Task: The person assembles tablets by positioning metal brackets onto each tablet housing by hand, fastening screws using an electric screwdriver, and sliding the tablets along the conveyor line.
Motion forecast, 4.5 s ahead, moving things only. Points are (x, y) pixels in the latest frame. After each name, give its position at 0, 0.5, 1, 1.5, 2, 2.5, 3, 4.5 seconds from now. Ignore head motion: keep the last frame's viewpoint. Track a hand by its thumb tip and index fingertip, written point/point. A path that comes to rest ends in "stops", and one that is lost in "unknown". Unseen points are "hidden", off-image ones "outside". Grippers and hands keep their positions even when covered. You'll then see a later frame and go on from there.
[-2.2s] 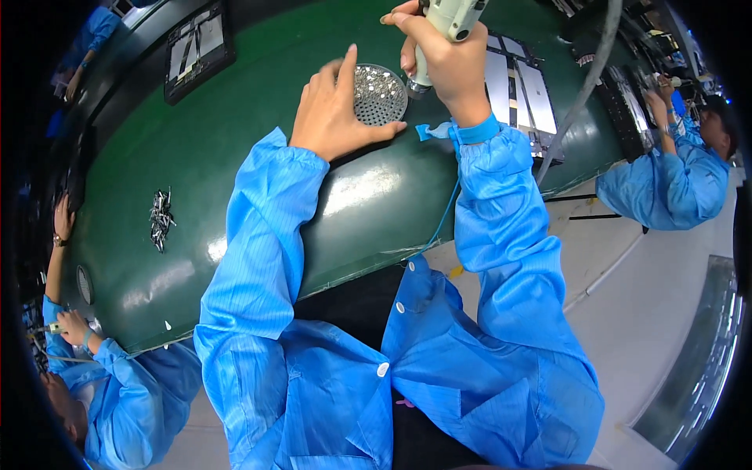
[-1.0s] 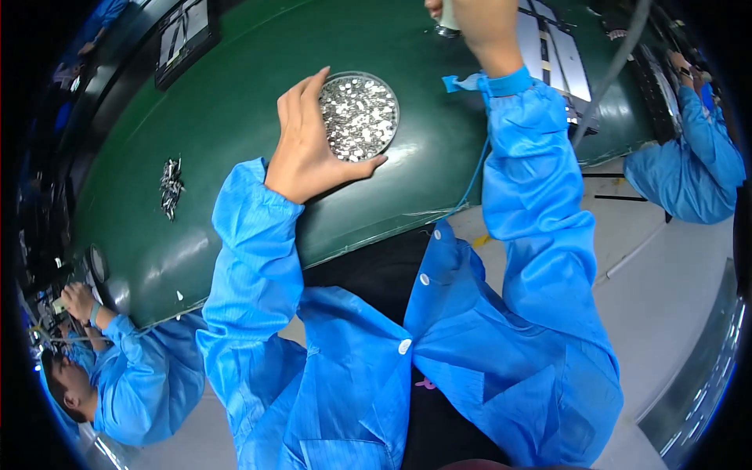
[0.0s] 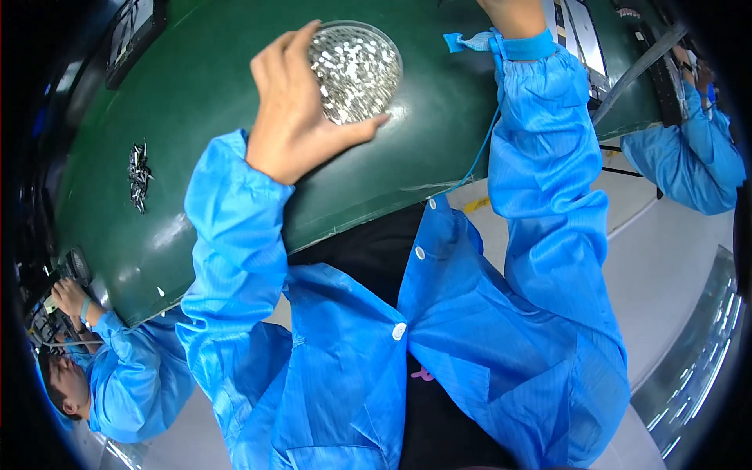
round perforated screw tray: (351, 73) (351, 75) (353, 93) (338, 85) (337, 100) (335, 80) (307, 63) (303, 81)
left hand: (376, 118)/(325, 25) (371, 118)/(312, 18) (371, 134)/(323, 37) (358, 130)/(298, 33) (358, 147)/(293, 42) (367, 119)/(284, 27) (354, 98)/(249, 29) (344, 122)/(233, 56)

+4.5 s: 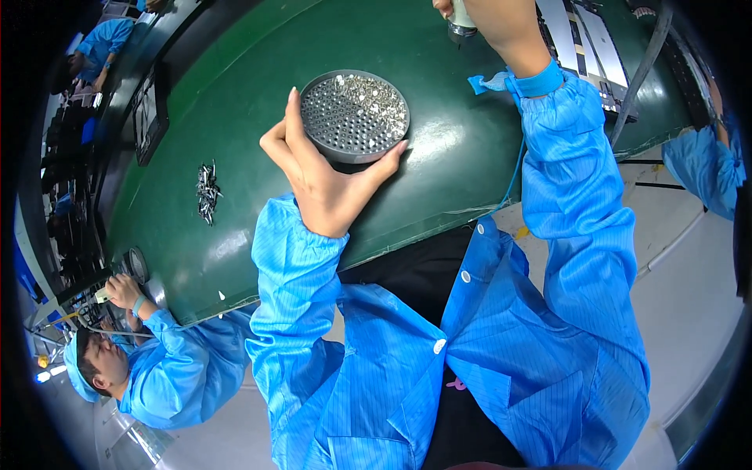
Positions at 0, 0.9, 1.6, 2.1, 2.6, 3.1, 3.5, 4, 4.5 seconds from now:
round perforated screw tray: (354, 115) (408, 124) (413, 64) stops
pale green electric screwdriver: (463, 19) (473, 20) outside (433, 22) (434, 32) (434, 33) (436, 24) (442, 9) outside
left hand: (393, 149)/(288, 91) (424, 175)/(350, 101) (417, 125)/(347, 44) (312, 96)/(304, 102) (316, 97)/(307, 104) (316, 97)/(306, 105) (318, 99)/(310, 105) (315, 100)/(308, 108) (301, 82)/(304, 83)

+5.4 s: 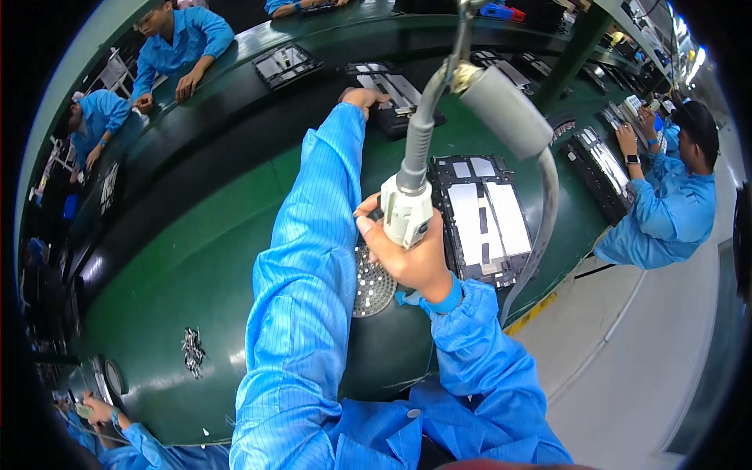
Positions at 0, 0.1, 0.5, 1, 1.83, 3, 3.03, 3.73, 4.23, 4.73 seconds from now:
pale green electric screwdriver: (405, 214) (402, 212) (399, 214) (339, 248) (296, 246) (255, 282) (253, 282) (239, 311) (245, 306) (245, 307)
black and silver tablet housing: (394, 95) (372, 98) (234, 273) (302, 369) (317, 358) stops
small metal bracket: hidden hidden hidden hidden (191, 341) (270, 285) (268, 285) (265, 288) hidden hidden
left hand: (389, 86)/(367, 111) (367, 89)/(336, 93) (196, 254)/(181, 231) (287, 361)/(264, 333) (187, 347)/(180, 343) (257, 290)/(259, 280) (260, 292)/(262, 282) (260, 296)/(262, 287) (260, 301)/(263, 284) (258, 299)/(262, 295)
right hand: (362, 225)/(366, 208) (361, 220)/(364, 208) (353, 216)/(351, 215) (300, 235)/(295, 234) (261, 247)/(255, 234) (218, 248)/(218, 248) (216, 245)/(215, 244) (195, 279)/(203, 289) (201, 269)/(205, 273) (201, 272)/(205, 273)

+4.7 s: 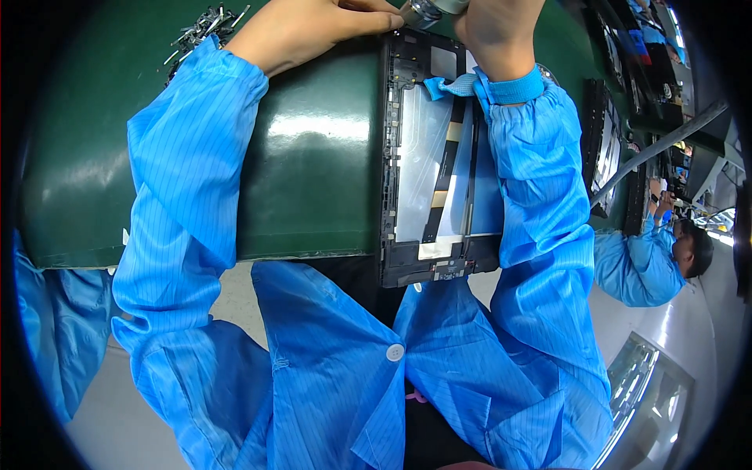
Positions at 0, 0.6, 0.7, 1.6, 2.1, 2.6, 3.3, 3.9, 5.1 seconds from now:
pale green electric screwdriver: (429, 9) (430, 8) (431, 8) outside (564, 7) (645, 104) (641, 98) (598, 104) (585, 99)
black and silver tablet housing: (443, 162) (443, 162) (443, 162) (443, 162) (435, 56) outside outside stops
left hand: (393, 24)/(388, 27) (371, 20)/(371, 22) (372, 22)/(371, 22) (349, 32)/(342, 15) (374, 138)/(381, 71) outside (190, 26)/(181, 24) (190, 8)/outside (480, 109)/(509, 82)

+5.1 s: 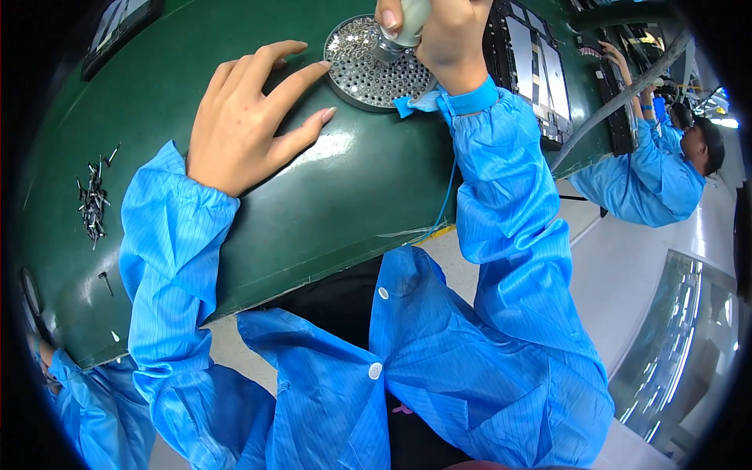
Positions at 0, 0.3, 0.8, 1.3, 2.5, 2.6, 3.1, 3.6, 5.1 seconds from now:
pale green electric screwdriver: (408, 21) (400, 20) outside outside outside outside outside outside outside
black and silver tablet housing: hidden hidden hidden outside outside (178, 20) (243, 195) (245, 194) (270, 165)
left hand: (312, 112)/(322, 66) (310, 108)/(319, 62) (285, 86)/(279, 61) (271, 1)/outside unknown

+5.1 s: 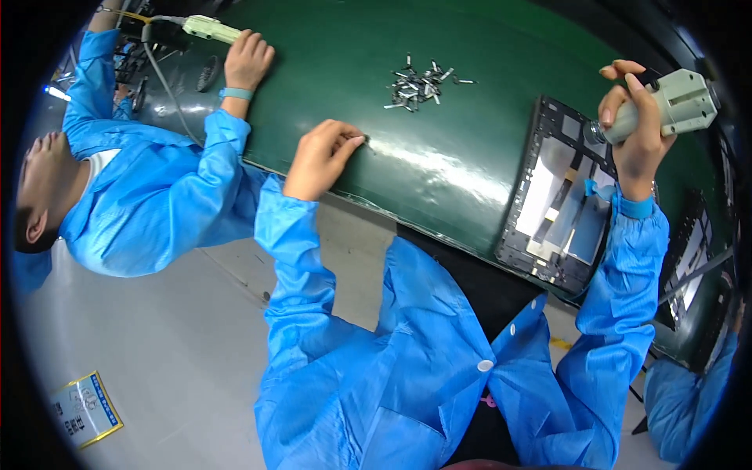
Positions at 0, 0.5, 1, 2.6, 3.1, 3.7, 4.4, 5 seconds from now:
pale green electric screwdriver: (660, 108) (608, 91) (588, 99) hidden hidden (552, 83) (632, 97) (733, 232)
black and silver tablet housing: (562, 197) (562, 197) (562, 197) (562, 197) (562, 197) (562, 197) (572, 158) (559, 20)
small metal bracket: (369, 143) (548, 86) (555, 99) hidden hidden hidden hidden hidden
left hand: (357, 141)/(356, 135) (534, 82)/(535, 79) (545, 95)/(546, 92) unknown
right hand: (631, 77)/(613, 62) (606, 42)/(595, 34) (598, 37)/(586, 32) (571, 22)/(555, 26) (560, 21)/(549, 27) (542, 16)/(538, 21) (637, 55)/(632, 33) (727, 206)/(723, 196)

